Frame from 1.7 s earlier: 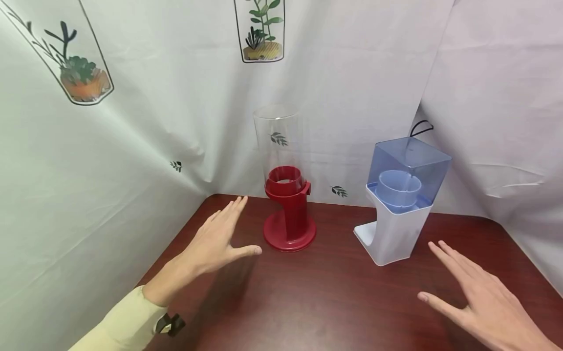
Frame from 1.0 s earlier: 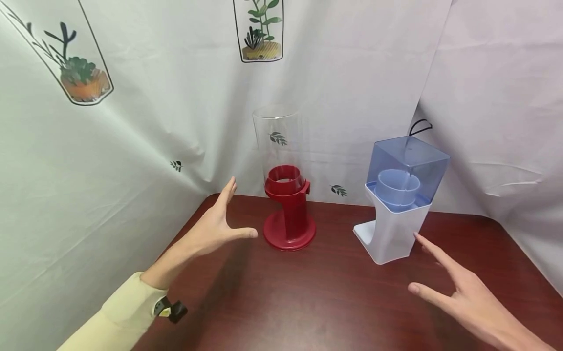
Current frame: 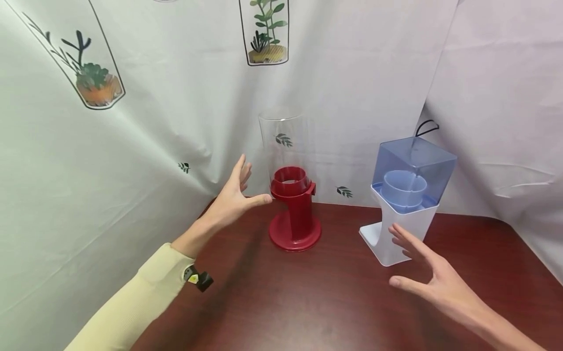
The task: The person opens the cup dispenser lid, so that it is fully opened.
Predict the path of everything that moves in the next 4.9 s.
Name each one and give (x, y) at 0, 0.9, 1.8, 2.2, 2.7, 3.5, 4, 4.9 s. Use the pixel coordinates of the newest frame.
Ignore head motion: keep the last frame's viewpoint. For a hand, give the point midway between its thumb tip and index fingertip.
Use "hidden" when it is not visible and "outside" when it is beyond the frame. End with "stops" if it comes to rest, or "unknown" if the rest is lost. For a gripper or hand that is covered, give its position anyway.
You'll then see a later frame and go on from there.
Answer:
clear cylindrical dispenser lid: (285, 150) (285, 150) (285, 150) (285, 150) (287, 149) (290, 154) (293, 158) (303, 168)
red cup dispenser base: (295, 209) (295, 209) (295, 209) (295, 209) (295, 209) (299, 213) (302, 219) (309, 232)
left hand: (253, 172) (259, 151) (268, 131) (267, 121) (271, 118) (279, 125) (285, 129) (294, 136)
right hand: (390, 254) (348, 242) (326, 212) (321, 210) (317, 206) (313, 203) (311, 201) (310, 210)

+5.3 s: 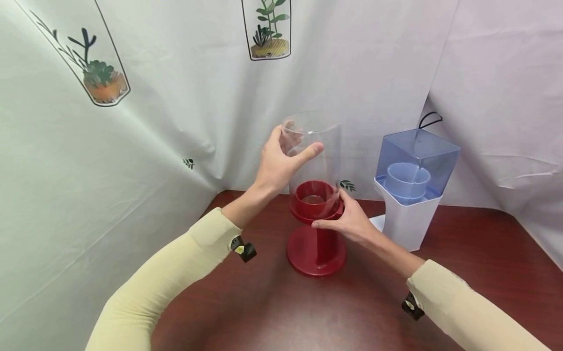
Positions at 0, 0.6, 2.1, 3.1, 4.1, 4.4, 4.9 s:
clear cylindrical dispenser lid: (313, 163) (321, 167) (347, 176) stops
red cup dispenser base: (317, 228) (323, 234) (342, 246) stops
left hand: (303, 131) (304, 124) (350, 128) (350, 129) (350, 125) (349, 129) (347, 121)
right hand: (316, 206) (323, 212) (349, 223) stops

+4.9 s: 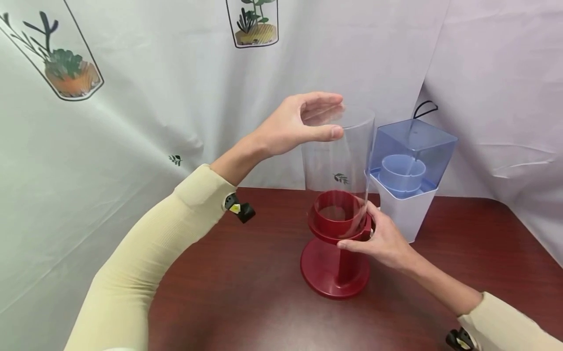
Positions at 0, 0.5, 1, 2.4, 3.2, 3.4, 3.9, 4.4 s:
clear cylindrical dispenser lid: (338, 168) (343, 169) (339, 165) (297, 158) (280, 157) (280, 156) (281, 163) (285, 177)
left hand: (339, 113) (347, 116) (342, 104) (288, 92) (264, 93) (262, 93) (271, 106) (283, 128)

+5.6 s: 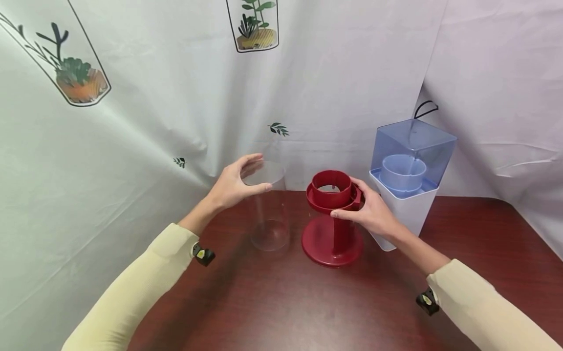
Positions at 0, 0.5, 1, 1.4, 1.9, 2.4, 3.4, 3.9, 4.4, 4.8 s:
clear cylindrical dispenser lid: (267, 206) (266, 211) (267, 216) (266, 219) (265, 218) (264, 215) stops
red cup dispenser base: (333, 217) (331, 211) (328, 206) (326, 204) (325, 201) (324, 198) stops
left hand: (262, 170) (259, 178) (261, 186) (260, 190) (257, 190) (254, 189) (251, 185) (251, 183) (246, 157) (260, 143)
right hand: (339, 195) (335, 189) (332, 185) (330, 182) (329, 179) (328, 177) (327, 175) (331, 171) (341, 188) (353, 204)

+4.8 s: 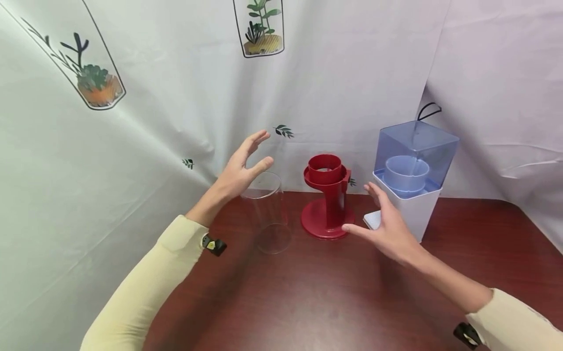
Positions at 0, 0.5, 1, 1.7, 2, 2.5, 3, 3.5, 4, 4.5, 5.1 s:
white cup dispenser with blue lid: (408, 186) (408, 186) (408, 186) (408, 186) (408, 185) (408, 186) (407, 189) (406, 193) (404, 198) (403, 203) (401, 212)
left hand: (265, 144) (297, 149) (321, 158) (361, 158) (376, 151) (390, 142) (395, 145) (399, 149) (396, 156) (393, 161) (391, 170)
right hand: (355, 204) (402, 202) (452, 183) (419, 186) (417, 185) (418, 187) (416, 191) (415, 197) (414, 202) (415, 192) (431, 167)

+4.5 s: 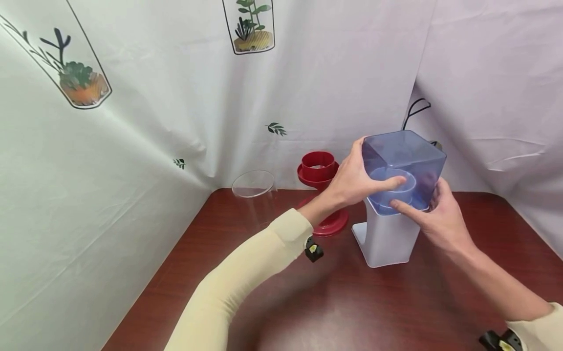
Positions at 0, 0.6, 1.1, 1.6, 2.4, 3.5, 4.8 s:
white cup dispenser with blue lid: (395, 198) (393, 207) (392, 210) (390, 211) (383, 211) (380, 210) (386, 217)
left hand: (385, 156) (383, 166) (379, 168) (374, 168) (360, 207) (373, 216) (368, 226)
right hand: (407, 187) (422, 162) (412, 161) (409, 165) (406, 166) (398, 167) (404, 171)

